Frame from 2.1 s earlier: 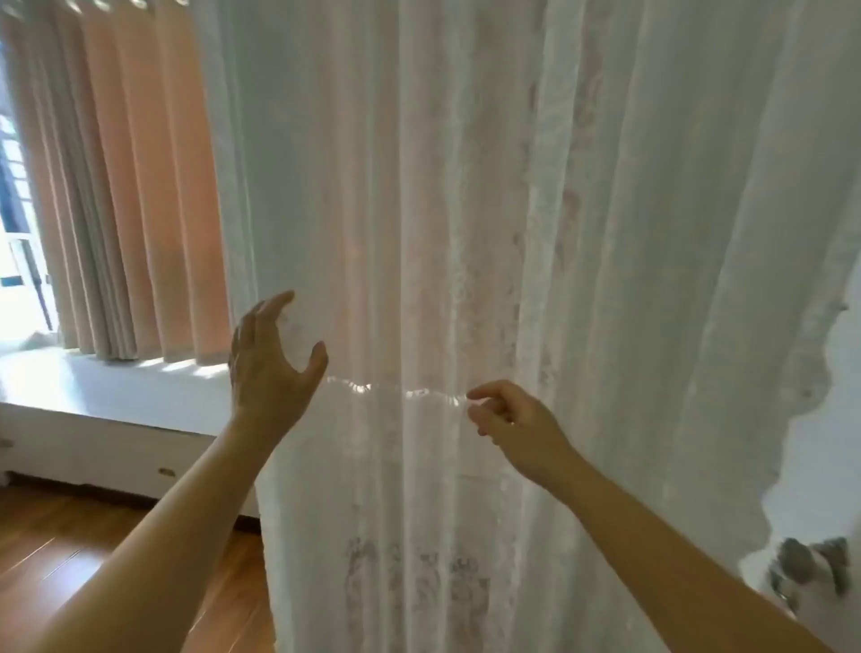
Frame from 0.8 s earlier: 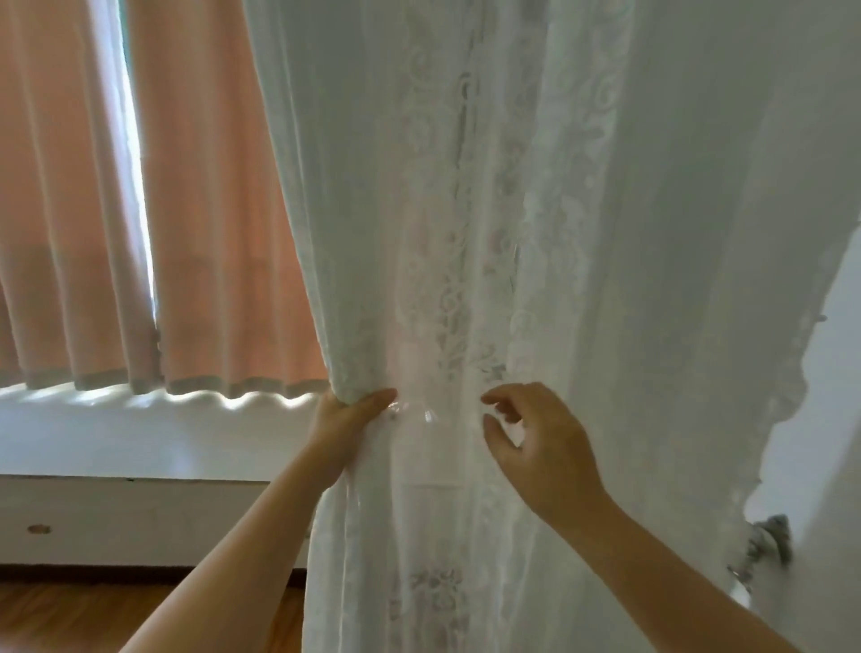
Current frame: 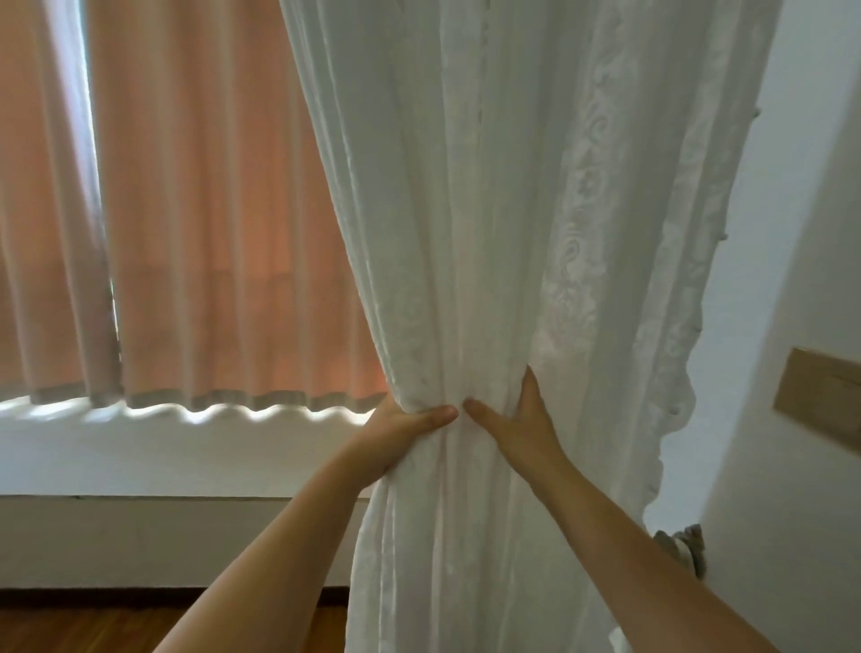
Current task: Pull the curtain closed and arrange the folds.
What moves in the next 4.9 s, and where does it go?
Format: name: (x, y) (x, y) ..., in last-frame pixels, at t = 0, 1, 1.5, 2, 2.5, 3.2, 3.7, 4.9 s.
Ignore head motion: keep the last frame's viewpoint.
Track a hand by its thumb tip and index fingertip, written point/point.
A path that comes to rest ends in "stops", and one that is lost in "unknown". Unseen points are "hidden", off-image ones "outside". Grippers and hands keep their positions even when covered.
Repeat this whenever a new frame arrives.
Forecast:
white lace curtain: (518, 323) (519, 332) (486, 325) (469, 328) (435, 332) (447, 337) (656, 330) (519, 317)
left hand: (461, 415)/(452, 391) (461, 398)/(447, 381) (447, 401)/(437, 385) (446, 410)/(439, 397) (449, 418)/(450, 396) (454, 452)/(447, 430) (519, 429)/(506, 408) (569, 369)/(560, 347)
right hand: (462, 396)/(505, 349) (632, 332)/(713, 297) (633, 324)/(536, 325) (513, 392)/(518, 387) (424, 419)/(457, 363) (418, 415)/(417, 389) (619, 371)/(628, 348) (542, 436)/(543, 411)

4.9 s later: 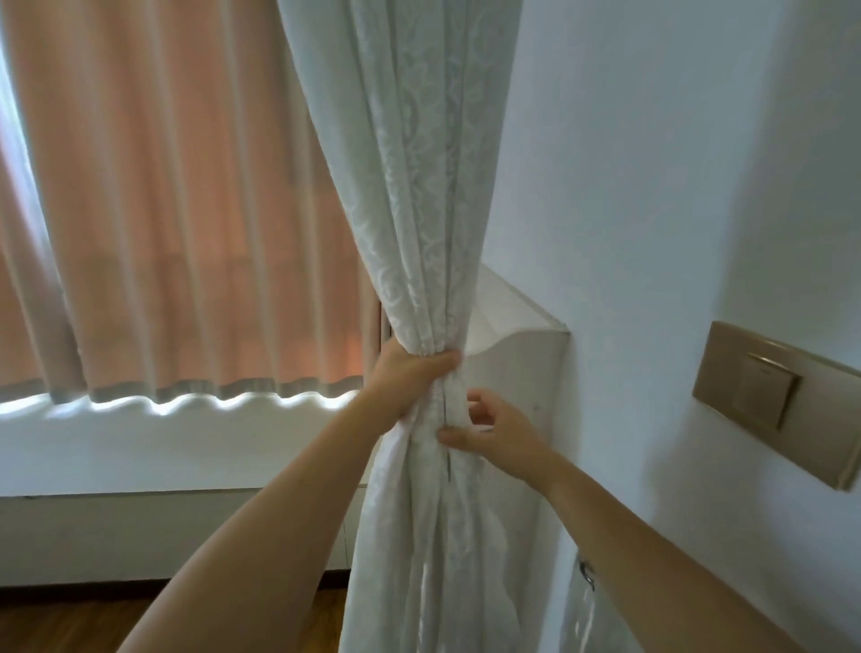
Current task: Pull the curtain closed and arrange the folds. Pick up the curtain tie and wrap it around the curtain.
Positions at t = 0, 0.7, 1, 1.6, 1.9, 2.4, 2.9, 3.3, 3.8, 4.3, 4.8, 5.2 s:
white lace curtain: (428, 296) (364, 304) (366, 306) (458, 313) (490, 329) (446, 328) (429, 325) (413, 330) (399, 332) (351, 330) (326, 330) (386, 333)
white fabric curtain tie: (599, 619) (599, 619) (599, 619) (599, 619) (599, 619) (599, 619) (579, 614) (569, 612) (547, 433) (440, 338) (415, 396) (474, 436)
left hand: (462, 356)/(450, 330) (394, 353)/(384, 334) (387, 359)/(379, 336) (486, 371)/(470, 337) (525, 430)/(500, 390) (475, 423)/(463, 396) (460, 416)/(445, 391) (443, 414)/(437, 394) (429, 422)/(423, 398) (384, 423)/(382, 402) (358, 430)/(358, 411) (413, 444)/(415, 407)
right hand: (432, 434)/(447, 402) (469, 455)/(477, 458) (389, 538)/(402, 484) (412, 442)/(433, 391) (524, 421)/(545, 389) (520, 498)/(523, 463) (609, 561)/(602, 560) (616, 538)/(606, 528) (571, 405)/(569, 401) (469, 308)/(463, 307) (430, 382)/(416, 373) (427, 400)/(420, 380)

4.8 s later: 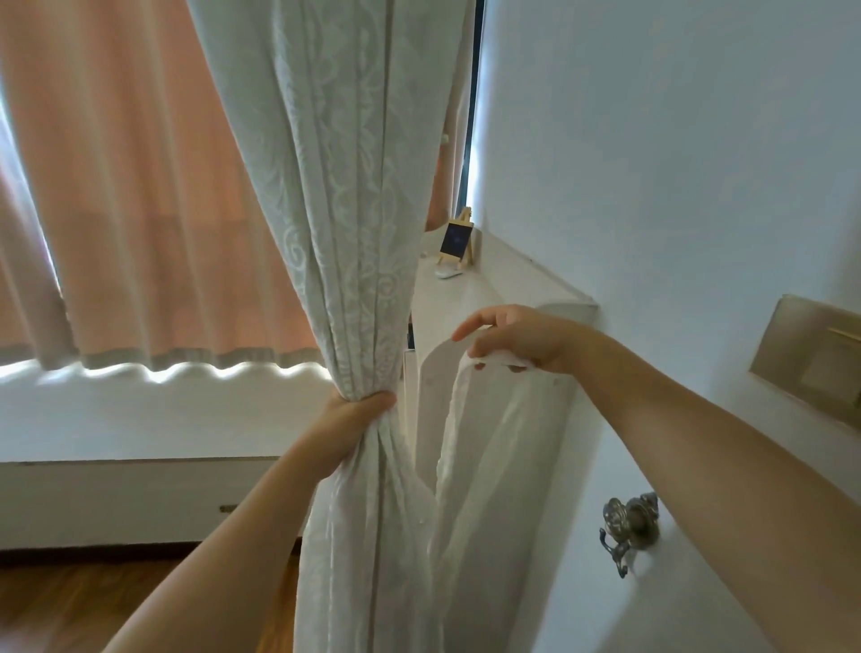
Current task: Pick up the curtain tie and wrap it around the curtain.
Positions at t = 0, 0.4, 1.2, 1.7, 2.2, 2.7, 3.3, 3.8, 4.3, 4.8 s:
white lace curtain: (358, 296) (428, 300) (467, 291) (491, 297) (465, 296) (486, 308) (490, 296) (490, 291) (488, 288) (503, 292)
white fabric curtain tie: (484, 366) (546, 407) (588, 466) (439, 411) (491, 402) (501, 403) (526, 395) (514, 394) (528, 386) (543, 390)
left hand: (394, 401)/(389, 381) (455, 416)/(449, 378) (479, 394)/(468, 361) (436, 378)/(408, 383) (473, 364)/(467, 376) (462, 344)/(449, 370) (483, 354)/(483, 374) (480, 381)/(484, 388) (483, 380)/(478, 402) (457, 400)/(458, 417)
right hand: (469, 353)/(453, 343) (465, 372)/(454, 351) (435, 390)/(460, 343) (470, 363)/(474, 345) (449, 358)/(472, 339) (529, 372)/(531, 374) (485, 380)/(468, 387) (475, 387)/(474, 372) (499, 401)/(496, 399) (511, 387)/(525, 399)

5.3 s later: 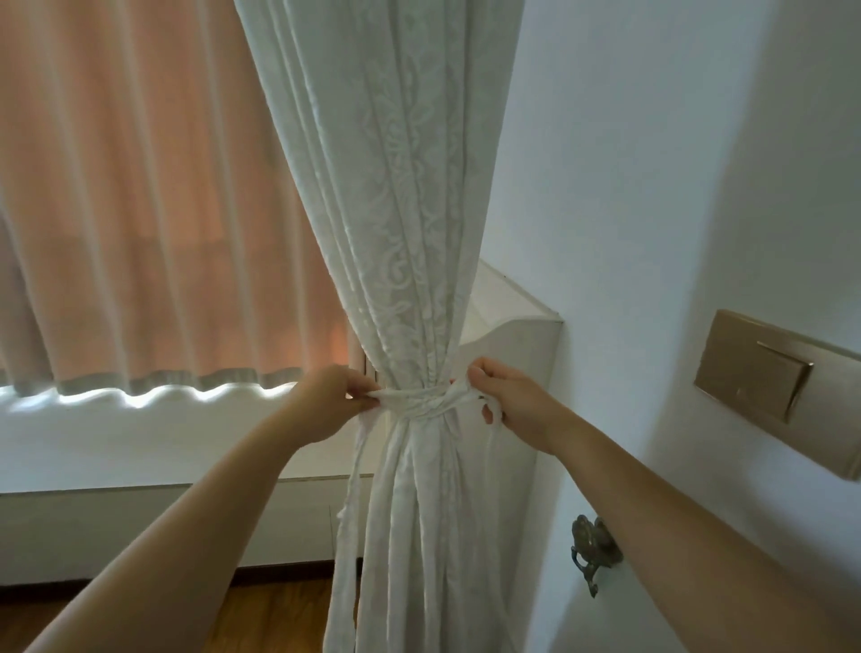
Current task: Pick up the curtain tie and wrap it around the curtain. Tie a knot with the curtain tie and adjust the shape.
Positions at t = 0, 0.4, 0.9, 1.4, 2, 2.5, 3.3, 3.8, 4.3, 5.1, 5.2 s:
white fabric curtain tie: (424, 401) (425, 417) (425, 414) (446, 407) (450, 405) (447, 414) (432, 411) (433, 414) (427, 415) (411, 401) (410, 399)
left hand: (375, 399)/(380, 400) (406, 404)/(418, 375) (402, 395)/(418, 390) (433, 401)/(448, 426) (439, 408)/(451, 430) (455, 440)/(450, 417) (410, 418)/(404, 431) (416, 426)/(417, 388) (419, 423)/(380, 414) (444, 437)/(455, 432) (442, 431)/(450, 425)
right hand: (467, 372)/(470, 388) (446, 384)/(443, 395) (446, 384)/(447, 392) (461, 387)/(480, 399) (467, 390)/(449, 404) (451, 399)/(444, 417) (468, 400)/(477, 416) (440, 390)/(423, 386) (440, 363)/(418, 362) (417, 420)/(428, 427) (422, 416)/(429, 420)

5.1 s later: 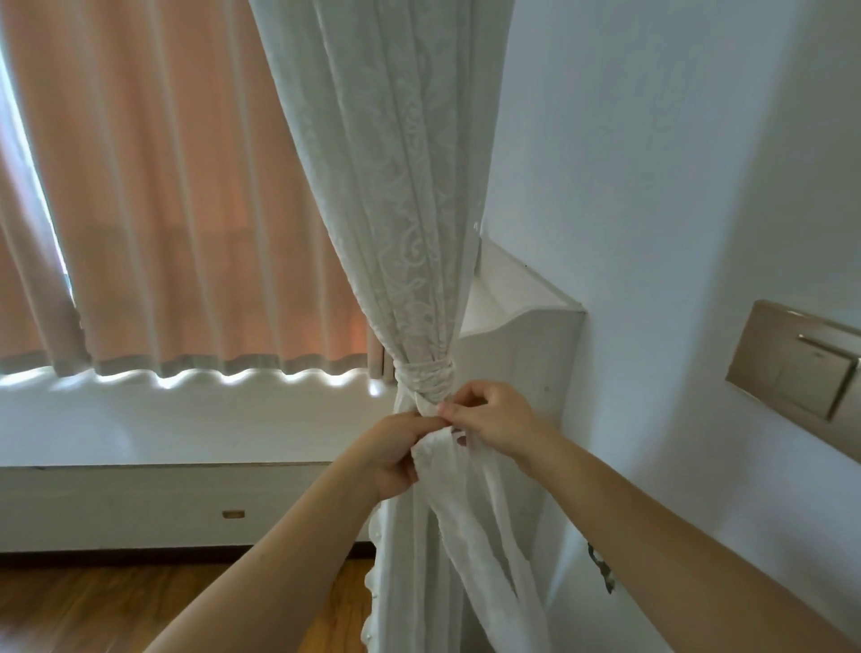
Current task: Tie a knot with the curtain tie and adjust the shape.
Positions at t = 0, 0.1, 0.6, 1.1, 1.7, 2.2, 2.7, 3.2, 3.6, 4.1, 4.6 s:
white lace curtain: (414, 296) (414, 296) (414, 296) (414, 296) (414, 296) (414, 296) (414, 296) (414, 296) (414, 296) (414, 296) (466, 312)
white fabric curtain tie: (428, 388) (427, 385) (436, 388) (429, 384) (444, 391) (436, 394) (454, 402) (449, 407) (450, 409) (469, 403) (466, 402)
left hand: (461, 424)/(473, 420) (460, 419)/(468, 413) (451, 448)/(446, 416) (442, 399)/(453, 416) (450, 408)/(465, 417) (444, 412)/(457, 429) (467, 429)/(463, 453) (469, 423)/(451, 455) (472, 418)/(475, 458) (471, 413)/(461, 436) (507, 427)/(459, 362)
right hand: (434, 406)/(445, 414) (439, 403)/(447, 407) (467, 393)/(463, 390) (446, 413)/(455, 407) (458, 386)/(438, 379) (440, 406)/(460, 444) (458, 421)/(453, 427) (466, 430)/(452, 419) (472, 437)/(462, 437) (483, 429)/(506, 436) (494, 413)/(509, 439)

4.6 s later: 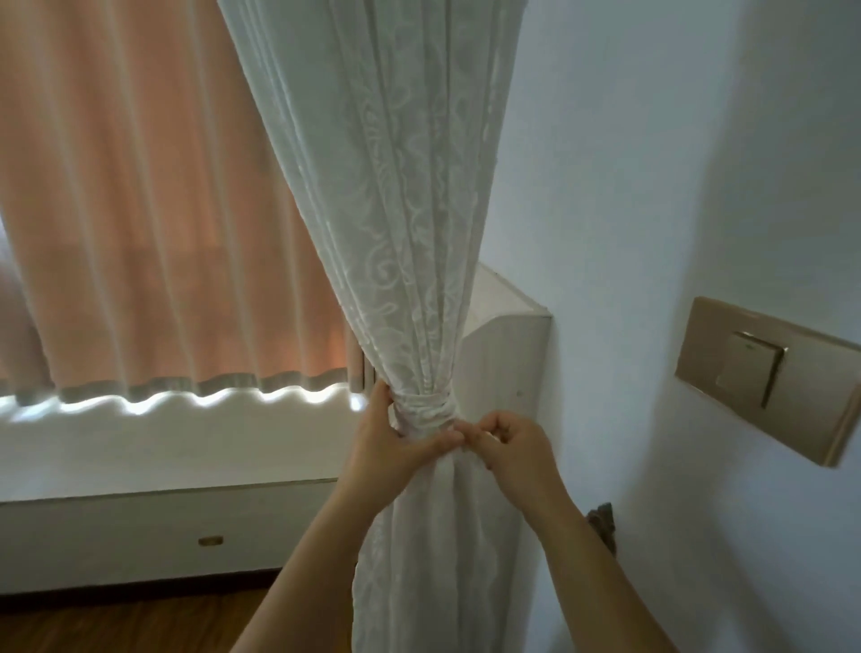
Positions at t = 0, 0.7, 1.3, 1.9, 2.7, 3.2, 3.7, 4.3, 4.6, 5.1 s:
white lace curtain: (406, 320) (410, 318) (361, 319) (355, 324) (357, 328) (364, 324) (376, 319) (375, 317) (387, 317) (387, 317)
white fabric curtain tie: (428, 411) (446, 412) (422, 423) (419, 428) (409, 443) (401, 425) (394, 412) (391, 407) (400, 407) (406, 405)
left hand: (468, 433)/(420, 371) (453, 417)/(427, 381) (408, 403)/(382, 380) (397, 406)/(376, 386) (393, 413)/(377, 393) (402, 407)/(382, 389) (353, 436)/(343, 409) (383, 404)/(387, 394) (379, 419)/(378, 418) (393, 442)/(393, 471)
right hand: (457, 420)/(472, 445) (469, 415)/(463, 433) (482, 411)/(494, 387) (513, 417)/(514, 417) (531, 414)/(530, 428) (399, 456)/(413, 455) (471, 402)/(473, 413) (407, 409)/(414, 392) (435, 406)/(443, 430) (448, 410)/(467, 442)

